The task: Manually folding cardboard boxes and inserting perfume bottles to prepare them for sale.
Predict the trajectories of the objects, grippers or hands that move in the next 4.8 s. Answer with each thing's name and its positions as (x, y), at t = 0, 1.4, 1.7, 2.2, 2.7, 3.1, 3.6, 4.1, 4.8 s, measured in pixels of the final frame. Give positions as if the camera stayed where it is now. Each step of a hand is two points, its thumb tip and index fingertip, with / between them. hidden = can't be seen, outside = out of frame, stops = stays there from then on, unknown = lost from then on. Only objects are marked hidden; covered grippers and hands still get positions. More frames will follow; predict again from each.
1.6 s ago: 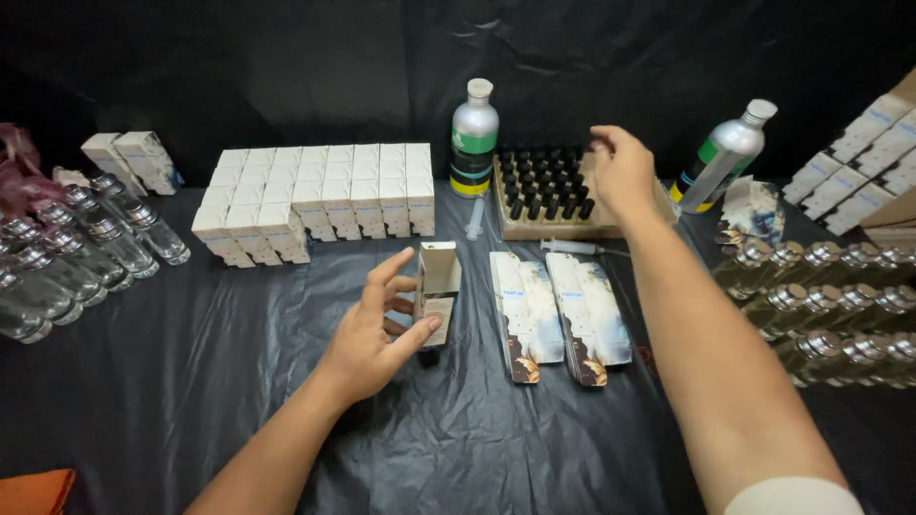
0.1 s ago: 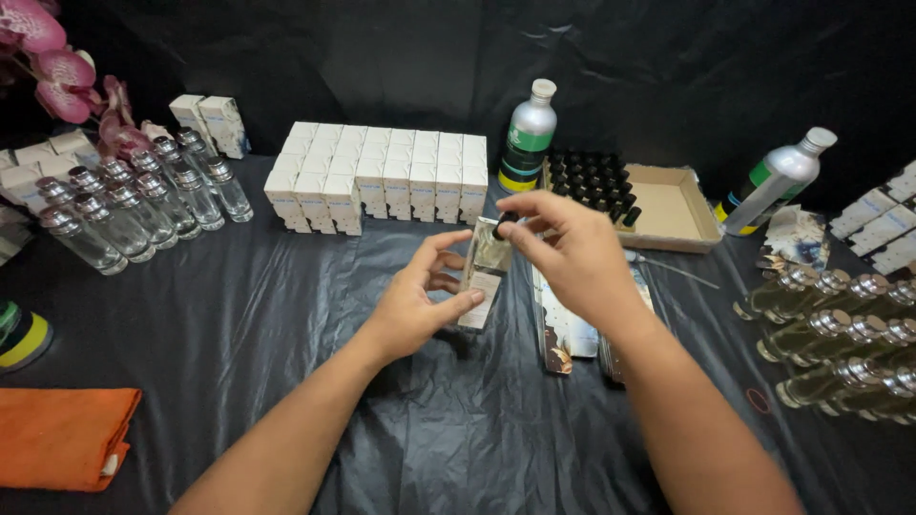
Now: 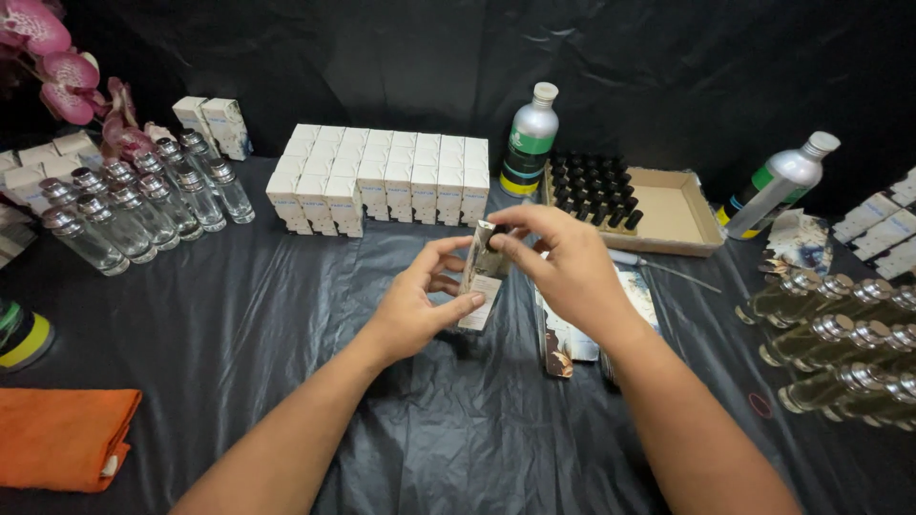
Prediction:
white printed perfume box: (481, 283) (471, 280) (473, 281) (478, 283) (477, 284) (474, 285) (469, 279) (463, 256) (380, 226)
left hand: (478, 298)/(467, 239) (469, 287)/(459, 230) (470, 287)/(463, 239) (471, 293)/(468, 255) (469, 291)/(452, 243) (471, 290)/(449, 242) (467, 282)/(451, 231) (465, 273)/(445, 232) (373, 235)/(366, 215)
right hand: (494, 240)/(489, 218) (477, 265)/(475, 246) (477, 268)/(486, 247) (492, 241)/(490, 209) (494, 241)/(484, 236) (489, 248)/(480, 242) (480, 271)/(477, 241) (464, 298)/(467, 250) (513, 263)/(502, 227)

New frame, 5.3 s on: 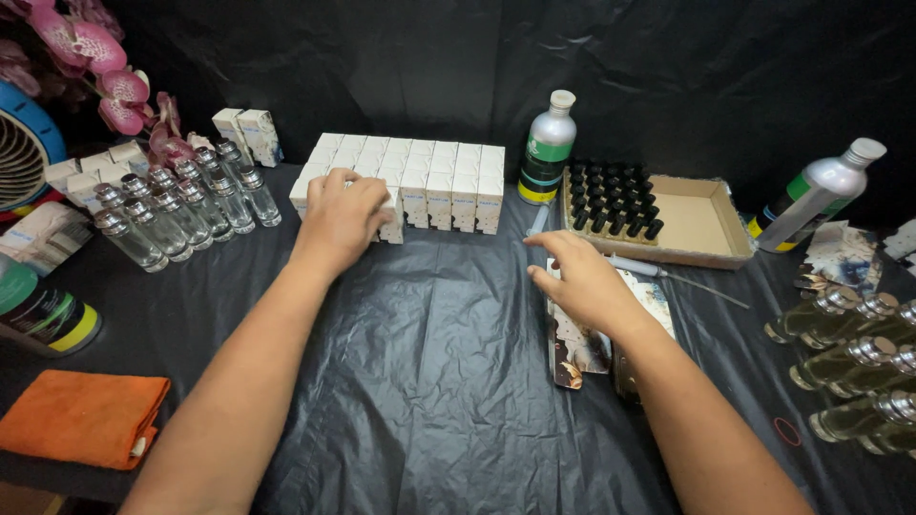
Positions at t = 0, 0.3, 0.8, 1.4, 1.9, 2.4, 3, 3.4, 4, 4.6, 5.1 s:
white printed perfume box: (578, 335) (578, 335) (578, 335) (578, 335) (578, 335) (578, 335) (578, 335) (578, 335) (572, 308) (497, 268) (474, 268)
left hand: (386, 217)/(379, 205) (398, 233)/(393, 227) (414, 258)/(406, 238) (414, 258)/(404, 239) (414, 257)/(404, 239) (413, 257)/(404, 239) (420, 261)/(414, 243) (485, 311)/(483, 290) (494, 318)/(496, 311) (485, 293)/(496, 285) (508, 320)/(489, 247)
right hand: (532, 271)/(528, 242) (537, 271)/(533, 243) (538, 272)/(533, 245) (539, 273)/(535, 246) (550, 277)/(547, 249) (563, 291)/(561, 261) (566, 296)/(565, 255) (565, 298)/(563, 248) (576, 263)/(568, 240) (540, 263)/(546, 204) (511, 259)/(519, 214)

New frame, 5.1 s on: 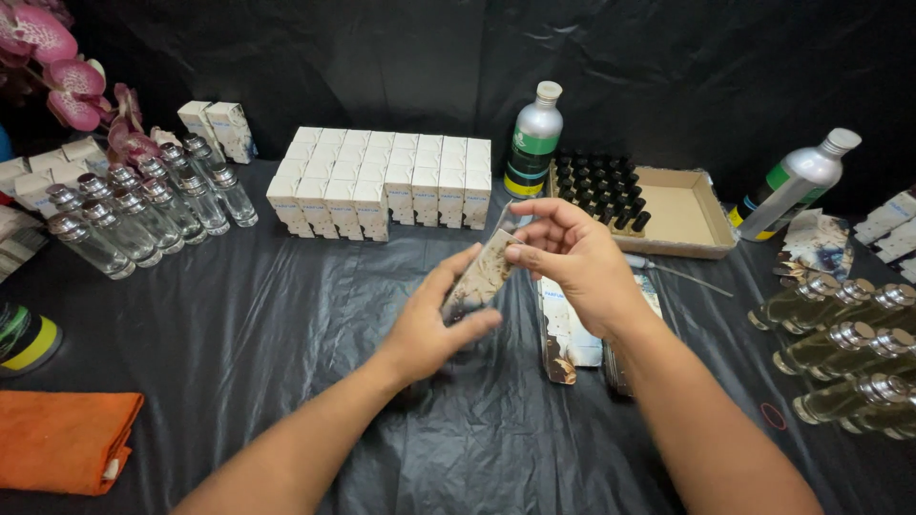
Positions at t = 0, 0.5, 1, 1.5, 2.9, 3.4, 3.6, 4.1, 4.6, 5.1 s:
white printed perfume box: (482, 272) (478, 267) (480, 249) (494, 261) (488, 259) (498, 269) (502, 270) (492, 239) (474, 287) (482, 285)
left hand: (502, 318)/(480, 242) (478, 286)/(483, 273) (480, 288)/(482, 283) (488, 303)/(491, 300) (487, 299)/(488, 299) (496, 310)/(496, 311) (497, 316)/(495, 316) (456, 274)/(441, 248) (443, 267)/(449, 254) (467, 297)/(454, 235)
right hand: (504, 255)/(510, 208) (473, 262)/(521, 198) (474, 286)/(475, 270) (490, 266)/(485, 251) (487, 292)/(478, 277) (500, 270)/(490, 251) (507, 252)/(503, 238) (529, 230)/(546, 200) (472, 311)/(457, 263) (489, 297)/(487, 251)

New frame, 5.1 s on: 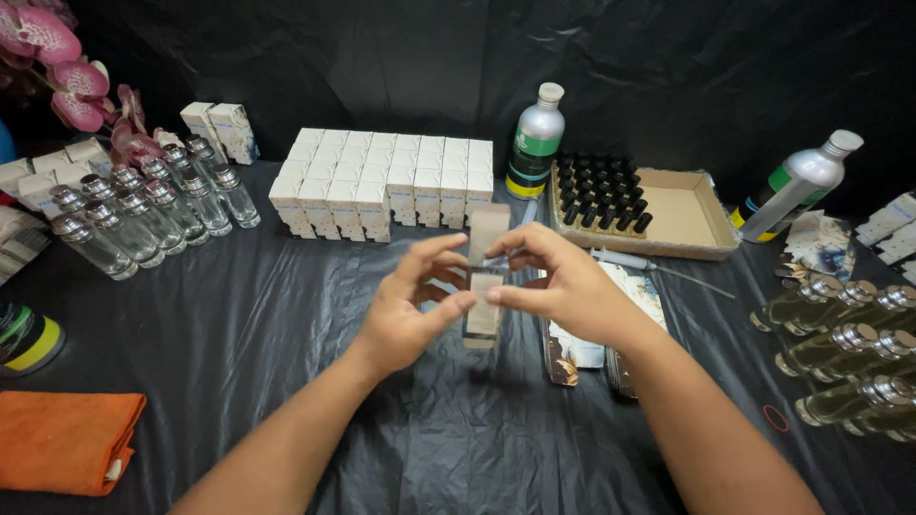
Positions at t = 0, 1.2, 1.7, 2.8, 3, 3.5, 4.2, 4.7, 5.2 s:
white printed perfume box: (485, 286) (498, 329) (496, 329) (493, 325) (491, 321) (487, 317) (472, 286) (492, 262) (486, 290)
left hand: (470, 298)/(457, 236) (495, 339)/(494, 284) (493, 337)/(493, 285) (490, 333)/(491, 279) (487, 329)/(485, 274) (482, 320)/(466, 266) (466, 290)/(458, 236) (454, 283)/(435, 248) (486, 319)/(472, 250)
right hand: (492, 298)/(490, 253) (486, 259)/(489, 245) (492, 258)/(494, 246) (502, 255)/(495, 239) (507, 250)/(494, 236) (498, 259)/(483, 247) (481, 323)/(488, 244) (507, 275)/(527, 194) (478, 291)/(520, 206)

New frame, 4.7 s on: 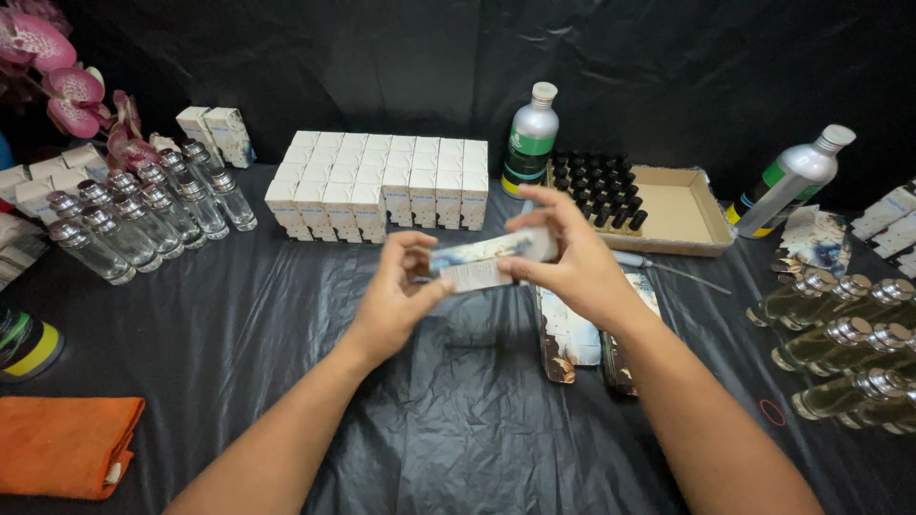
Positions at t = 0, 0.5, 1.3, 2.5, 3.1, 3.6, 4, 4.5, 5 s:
white printed perfume box: (487, 260) (481, 288) (474, 295) (489, 316) (491, 320) (490, 318) (488, 317) (487, 315) (476, 301)
left hand: (450, 282)/(431, 247) (482, 317)/(467, 249) (480, 312)/(472, 259) (493, 333)/(491, 280) (497, 335)/(494, 282) (496, 334)/(492, 281) (493, 332)/(489, 280) (491, 331)/(487, 277) (485, 318)/(481, 254)
right hand: (501, 273)/(520, 192) (473, 289)/(514, 204) (475, 290)/(486, 253) (491, 252)/(493, 242) (485, 255)/(491, 241) (490, 252)/(493, 242) (492, 249)/(492, 241) (499, 247)/(491, 237) (473, 289)/(475, 232)

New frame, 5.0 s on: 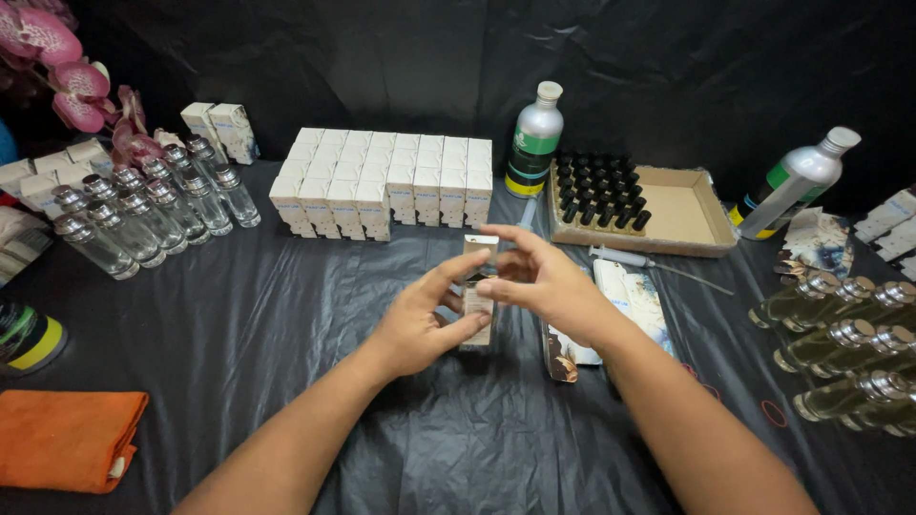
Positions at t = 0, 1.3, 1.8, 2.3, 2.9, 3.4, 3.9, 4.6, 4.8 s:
white printed perfume box: (478, 300) (475, 284) (474, 282) (478, 285) (472, 289) stops
small black-capped perfume bottle: (640, 223) (639, 219) (656, 209) (507, 242) (477, 257) hidden hidden hidden hidden
left hand: (488, 318)/(484, 254) (475, 309)/(456, 248) (478, 308)/(459, 250) (481, 312)/(467, 252) (476, 307)/(465, 253) (469, 298)/(456, 249) (468, 296)/(457, 236) (469, 300)/(463, 254) (474, 301)/(467, 252)
right hand: (475, 289)/(478, 231) (643, 208)/(659, 193) (659, 201)/(667, 192) (520, 222)/(521, 196) (475, 261)/(475, 236) (470, 264)/(471, 220) (469, 271)/(469, 248) (481, 266)/(488, 207) (487, 239)/(477, 224)

